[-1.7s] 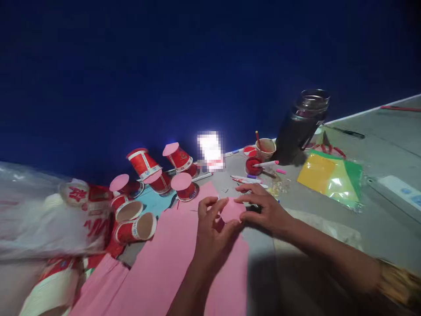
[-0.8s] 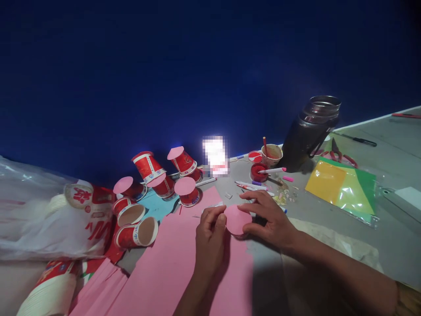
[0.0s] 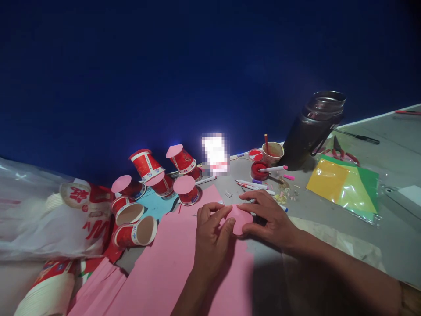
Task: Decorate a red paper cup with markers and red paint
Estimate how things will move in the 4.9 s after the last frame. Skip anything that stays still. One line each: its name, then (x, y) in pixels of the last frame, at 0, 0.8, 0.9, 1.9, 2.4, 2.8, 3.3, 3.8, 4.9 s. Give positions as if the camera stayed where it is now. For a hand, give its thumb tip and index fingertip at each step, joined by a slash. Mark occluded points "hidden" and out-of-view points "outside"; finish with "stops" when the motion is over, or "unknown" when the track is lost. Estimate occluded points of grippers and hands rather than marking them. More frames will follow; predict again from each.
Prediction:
left hand: (230, 218)/(234, 208) (233, 224)/(232, 207) (230, 222)/(228, 207) (232, 210)/(221, 230) (235, 215)/(224, 233) unknown
right hand: (240, 228)/(237, 208) (243, 222)/(237, 208) (243, 222)/(237, 208) (242, 223)/(238, 207) (242, 221)/(239, 207) (241, 222)/(238, 208) (241, 222)/(238, 208) (240, 224)/(231, 206) (245, 218)/(239, 199)

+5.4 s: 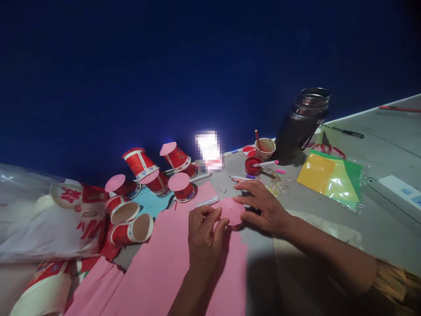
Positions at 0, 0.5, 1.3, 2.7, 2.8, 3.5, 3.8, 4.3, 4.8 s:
red paper cup with pink disc top: (232, 213) (231, 212) (232, 211) (232, 213) (232, 212) (229, 211) (222, 213) (202, 217) (218, 215)
left hand: (220, 217)/(223, 207) (222, 216)/(223, 204) (216, 216)/(221, 200) (219, 216)/(223, 213) (218, 217)/(221, 213) (235, 222)/(213, 191) (218, 220)/(199, 191) (183, 218)/(206, 202) (210, 225)/(200, 196)
right hand: (239, 214)/(232, 201) (237, 214)/(230, 199) (237, 209)/(228, 194) (238, 205)/(233, 192) (239, 202)/(234, 190) (247, 190)/(241, 185) (247, 191)/(242, 188) (243, 196)/(240, 195) (241, 197)/(238, 197)

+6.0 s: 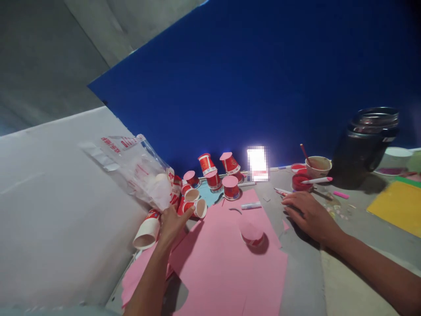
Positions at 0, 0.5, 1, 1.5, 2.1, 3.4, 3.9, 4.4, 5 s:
red paper cup with pink disc top: (253, 233) (253, 233) (253, 233) (253, 233) (253, 233) (253, 233) (253, 233) (253, 233) (249, 223)
red paper cup with pink disc top: (191, 178) (191, 178) (191, 178) (191, 178) (181, 165) (192, 177) (181, 167) (187, 169) (187, 169)
left hand: (192, 205)/(184, 210) (200, 213)/(187, 208) unknown
right hand: (286, 206)/(282, 206) (284, 208)/(282, 208) (284, 209)/(282, 210) (283, 210)/(281, 211) (282, 211)/(281, 213) (281, 213)/(281, 217) (281, 214)/(282, 220) (281, 213)/(282, 219) (282, 212)/(281, 215)

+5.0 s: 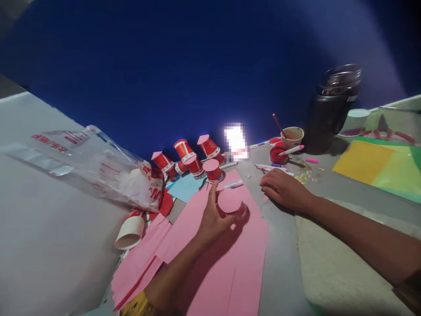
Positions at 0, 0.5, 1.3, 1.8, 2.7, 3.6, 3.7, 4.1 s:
red paper cup with pink disc top: (230, 203) (169, 179) (174, 176) stops
thin curved pink paper strip: (218, 192) (218, 192) (220, 192) (230, 181) (209, 185) stops
left hand: (237, 212)/(216, 180) (172, 172)/(162, 169) (224, 206)/(224, 211) (216, 190)/(219, 193) (219, 236)/(223, 217) (245, 210)/(252, 215) stops
right hand: (261, 187)/(261, 190) (261, 187)/(261, 191) (262, 187)/(261, 190) (261, 186)/(261, 191) (267, 175)/(265, 178) (265, 194)/(261, 195) (265, 197)/(261, 195) (268, 196)/(263, 193)

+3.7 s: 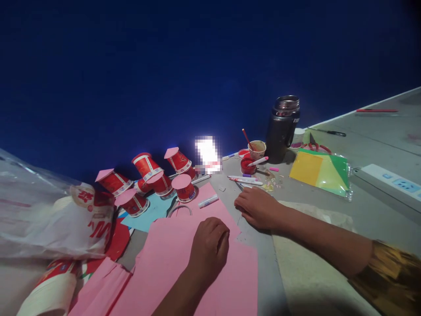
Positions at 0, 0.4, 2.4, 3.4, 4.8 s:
right hand: (242, 210)/(238, 208) (245, 208)/(239, 206) (326, 222)/(337, 233) (255, 199)/(255, 199) (241, 215)/(243, 219)

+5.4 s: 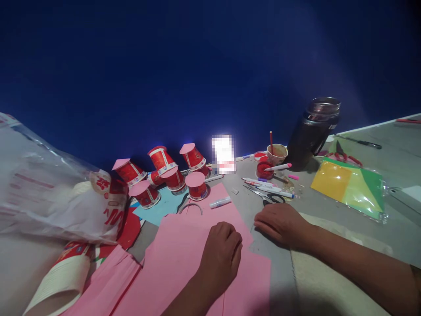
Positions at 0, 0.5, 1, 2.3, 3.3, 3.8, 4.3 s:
large pink paper sheet: (182, 262) (182, 262) (182, 262) (182, 262) (186, 280) (184, 268) (178, 311)
left hand: (236, 242)/(242, 246) (235, 256)/(242, 255) outside/(222, 272) outside/(172, 269) outside/(207, 311) outside/(199, 314) outside
right hand: (254, 223)/(259, 227) (255, 236)/(260, 239) (255, 255)/(259, 249) (256, 237)/(256, 238) (256, 241)/(257, 243) (258, 246)/(258, 244) (259, 249)/(258, 246)

